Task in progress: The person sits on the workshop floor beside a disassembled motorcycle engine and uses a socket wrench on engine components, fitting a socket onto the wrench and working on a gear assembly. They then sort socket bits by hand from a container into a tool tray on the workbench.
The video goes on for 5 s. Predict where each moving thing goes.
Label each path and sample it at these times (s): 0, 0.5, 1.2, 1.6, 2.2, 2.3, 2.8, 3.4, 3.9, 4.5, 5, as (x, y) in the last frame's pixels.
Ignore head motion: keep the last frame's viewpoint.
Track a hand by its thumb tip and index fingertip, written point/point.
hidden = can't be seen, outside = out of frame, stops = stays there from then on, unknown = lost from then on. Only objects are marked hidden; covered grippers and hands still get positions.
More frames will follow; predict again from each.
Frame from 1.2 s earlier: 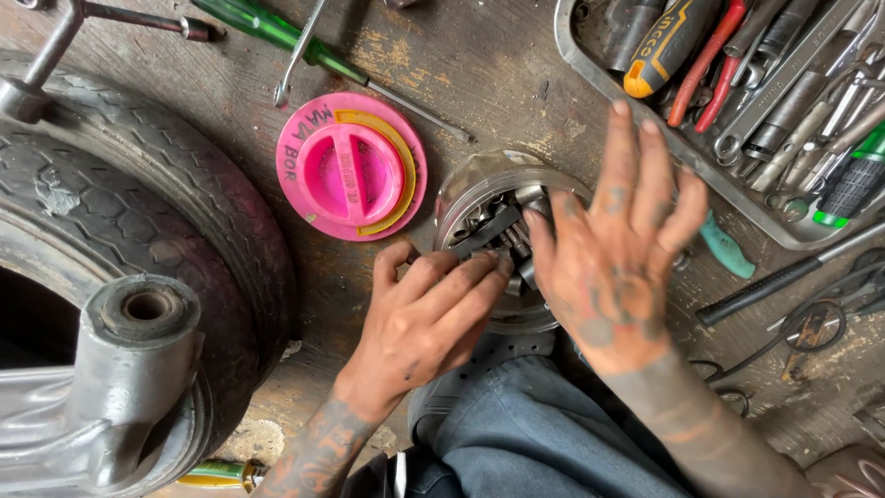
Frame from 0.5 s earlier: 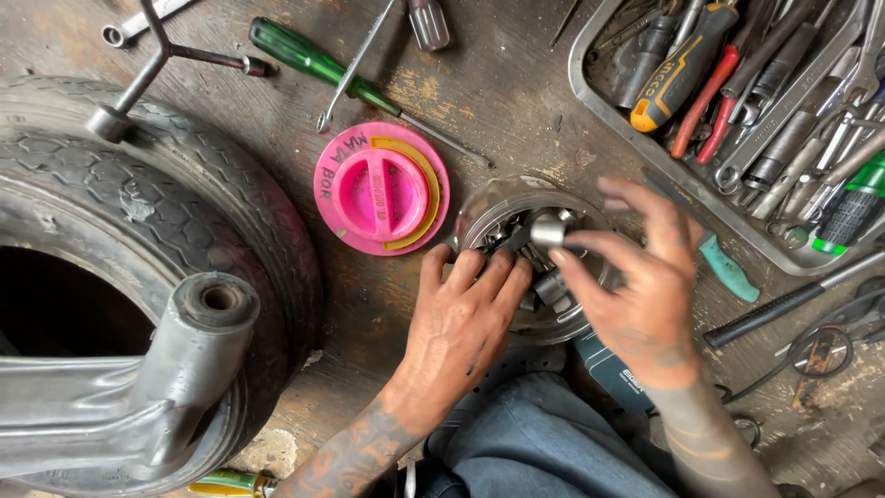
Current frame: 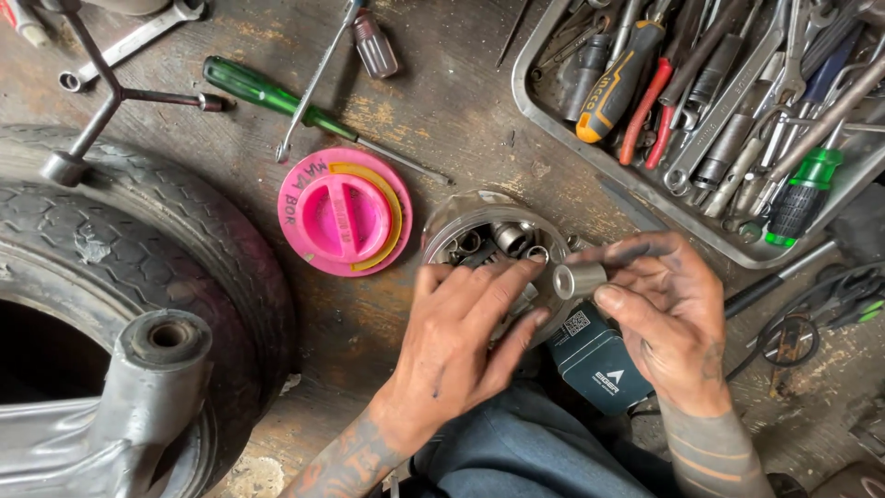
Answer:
short steel socket: (578, 279) (573, 300) hidden hidden hidden hidden hidden hidden hidden hidden hidden
steel socket with blue band: hidden hidden hidden hidden hidden hidden hidden hidden (541, 274) (539, 284) (521, 291)
left hand: (541, 315)/(539, 260) (556, 335)/(554, 280) (467, 307)/(485, 262) (473, 293)/(476, 249) (518, 261)/(511, 238) (516, 261)/(505, 249) (513, 248)/(510, 231) (520, 256)/(514, 240) (527, 286)/(532, 277) (523, 289)/(528, 294) (506, 282)/(494, 271)
right hand: (606, 300)/(618, 253) (598, 307)/(595, 279) (560, 276)/(567, 267) (540, 270)/(546, 240) (587, 273)/(587, 247) (589, 274)/(590, 242) (581, 274)/(585, 240) (598, 270)/(604, 240) (575, 319)/(592, 263) (574, 309)/(565, 273) (547, 266)/(541, 244)

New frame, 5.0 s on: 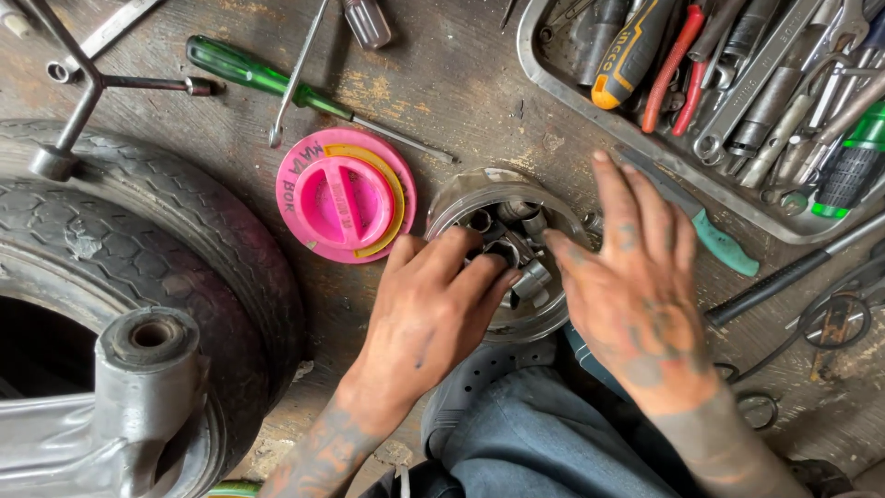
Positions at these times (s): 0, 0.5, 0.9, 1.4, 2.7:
stepped chrome socket: hidden hidden hidden (603, 279) (603, 306)
small chrome socket: hidden hidden (432, 249) (443, 261) (490, 269)
left hand: (511, 276)/(497, 265) (502, 263)/(500, 251) (504, 267)/(507, 245) (562, 317)/(571, 246) (578, 354)/(574, 308)
right hand: (559, 256)/(551, 232) (567, 227)/(561, 216) (555, 261)/(557, 270) (639, 291)/(626, 273) (658, 302)/(610, 276)

